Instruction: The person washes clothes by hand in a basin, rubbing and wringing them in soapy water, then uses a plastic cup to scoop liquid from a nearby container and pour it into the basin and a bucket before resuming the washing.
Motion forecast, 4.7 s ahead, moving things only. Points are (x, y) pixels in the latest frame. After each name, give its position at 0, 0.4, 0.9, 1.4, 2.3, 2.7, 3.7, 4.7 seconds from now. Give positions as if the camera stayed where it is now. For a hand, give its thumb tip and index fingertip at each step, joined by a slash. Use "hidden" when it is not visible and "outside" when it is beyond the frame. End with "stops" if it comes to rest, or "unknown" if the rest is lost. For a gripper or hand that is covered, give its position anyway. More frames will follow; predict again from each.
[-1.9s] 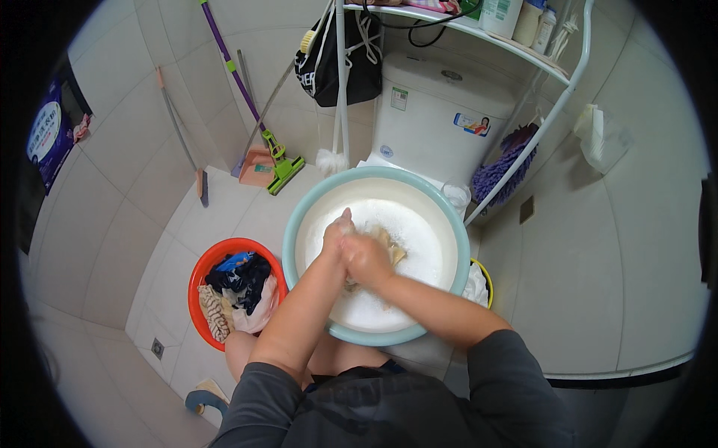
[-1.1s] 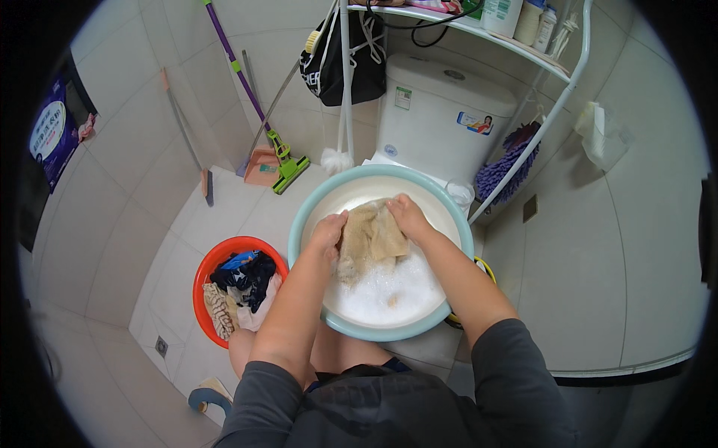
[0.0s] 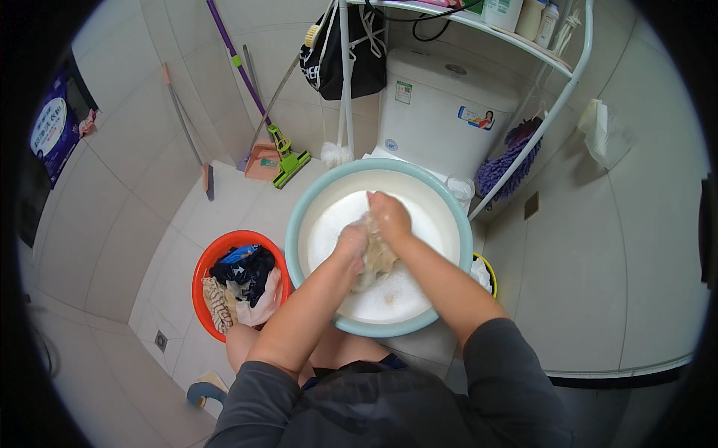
beige garment: (376, 253) (368, 259) (377, 232) (353, 249) (379, 237) (375, 226) (371, 254) (375, 254)
left hand: (365, 209)/(374, 221) (349, 261)/(338, 250) (337, 229)/(340, 221) (325, 211)/(325, 204) (327, 227)/(326, 216) (338, 198)/(354, 202) (347, 207)/(358, 212) (353, 206)/(364, 209)
right hand: (366, 201)/(370, 210) (383, 260)/(385, 244) (417, 223)/(413, 210) (382, 261)/(378, 250) (420, 199)/(417, 200) (404, 191)/(396, 189) (348, 229)/(351, 234) (355, 213)/(362, 207)

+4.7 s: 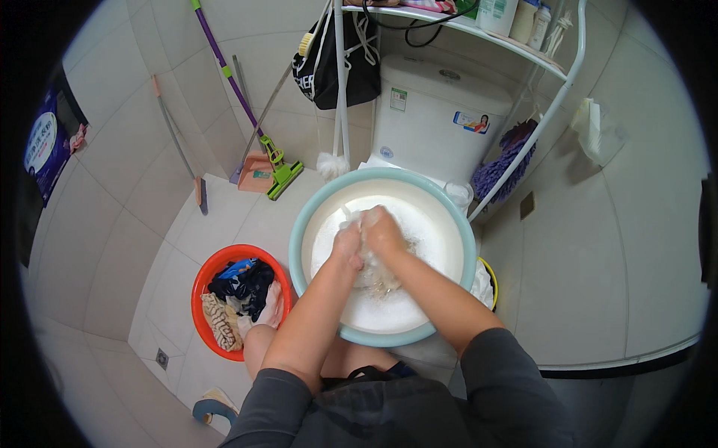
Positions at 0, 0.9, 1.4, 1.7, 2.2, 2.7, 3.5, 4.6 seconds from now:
beige garment: (375, 264) (369, 258) (362, 274) (371, 258) (360, 250) (349, 247) (358, 270) (358, 236)
left hand: (350, 217)/(361, 219) (344, 221)/(346, 219) (348, 219)/(353, 221) (356, 216)/(365, 221) (338, 217)/(342, 221) (337, 217)/(350, 220) (338, 217)/(351, 222) (321, 210)/(333, 208)
right hand: (353, 224)/(359, 218) (372, 230)/(375, 226) (351, 221)/(352, 228) (367, 201)/(374, 206) (366, 231)/(365, 218) (336, 238)/(345, 234) (346, 230)/(349, 226) (392, 228)/(390, 222)

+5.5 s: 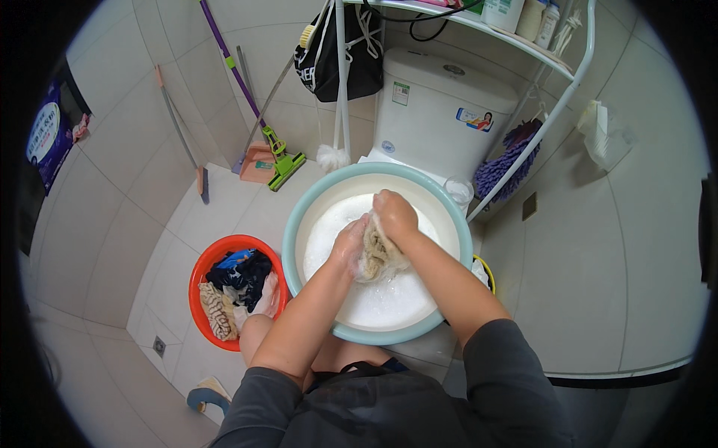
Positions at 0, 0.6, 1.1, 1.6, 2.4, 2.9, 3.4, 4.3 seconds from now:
beige garment: (378, 250) (371, 235) (365, 239) (383, 238) (376, 236) (388, 232) (402, 225) (340, 240)
left hand: (360, 214)/(371, 219) (342, 210)/(353, 215) (355, 213)/(368, 215) (361, 213)/(360, 218) (359, 222)/(342, 215) (364, 231)/(364, 207) (386, 250)/(378, 234) (317, 204)/(325, 205)
right hand: (372, 203)/(379, 203) (379, 222)/(377, 206) (358, 225)/(368, 208) (387, 222)/(388, 216) (390, 235)/(401, 225) (418, 207)/(416, 206) (422, 179)/(416, 183) (367, 249)/(366, 239)

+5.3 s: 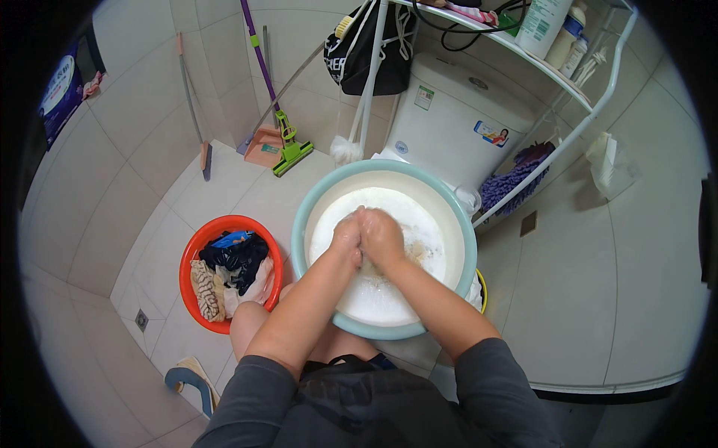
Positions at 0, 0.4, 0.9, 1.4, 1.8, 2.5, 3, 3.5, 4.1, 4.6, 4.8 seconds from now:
beige garment: (377, 260) (378, 237) (359, 231) (373, 253) (372, 242) (378, 240) (376, 239) (399, 224) (384, 221) (401, 208) (379, 227)
left hand: (363, 205)/(372, 210) (364, 207)/(361, 215) (345, 201)/(353, 202) (362, 200)/(373, 206) (360, 209)/(348, 213) (363, 200)/(367, 207) (369, 209)/(376, 219) (393, 239)/(370, 197) (383, 201)/(401, 168) (349, 211)/(358, 175) (340, 207)/(344, 181)
right hand: (360, 215)/(362, 222) (396, 206)/(403, 203) (361, 218)/(365, 206) (366, 216)/(367, 217) (376, 226)/(383, 215) (382, 203)/(391, 208) (362, 210)/(365, 212) (408, 170)/(406, 175) (395, 241)/(396, 183) (418, 185)/(415, 159) (398, 227)/(392, 211)

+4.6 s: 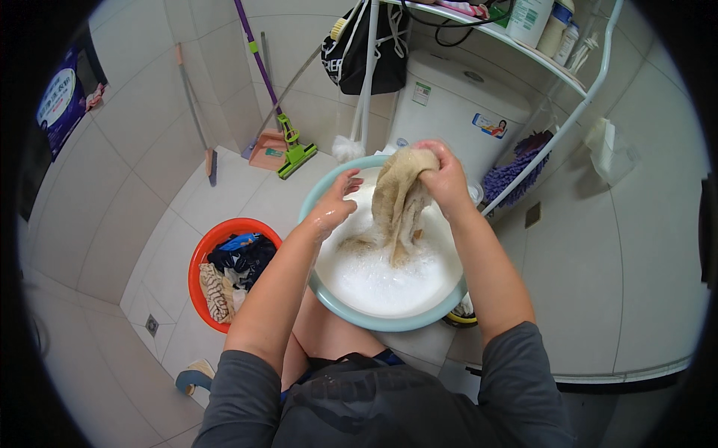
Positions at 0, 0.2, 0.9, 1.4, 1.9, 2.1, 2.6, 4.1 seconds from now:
beige garment: (399, 202) (380, 223) (402, 191) (402, 189) (378, 212) (385, 214) (389, 219) (378, 227)
left hand: (350, 208)/(356, 173) (341, 205)/(344, 180) (410, 237)/(387, 177) (382, 201)/(378, 190) (378, 204)/(376, 179) (385, 223)/(388, 190) (371, 217)/(381, 205) (391, 240)/(390, 207)
right hand: (414, 178)/(410, 153) (399, 222)/(392, 206) (413, 158)/(413, 132) (452, 167)/(457, 150) (417, 216)/(421, 176) (429, 200)/(422, 180) (406, 216)/(407, 220) (402, 203)/(392, 190)

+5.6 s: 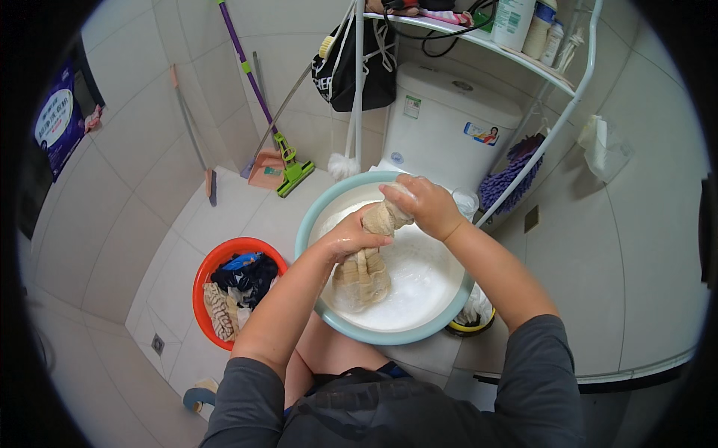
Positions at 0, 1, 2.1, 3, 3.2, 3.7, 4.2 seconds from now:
beige garment: (368, 249) (361, 215) (371, 210) (353, 201) stops
left hand: (390, 241)/(391, 213) (371, 205)/(353, 180) (377, 228)/(368, 196) (387, 221)/(357, 202) (378, 221)/(359, 203) (365, 210)/(356, 193) (366, 210)/(346, 191)
right hand: (406, 205)/(385, 190) (379, 243)/(396, 207) (380, 241)/(376, 222) (369, 235)/(375, 222) (369, 244)/(373, 227) (373, 253)/(383, 211) (400, 205)/(395, 198)

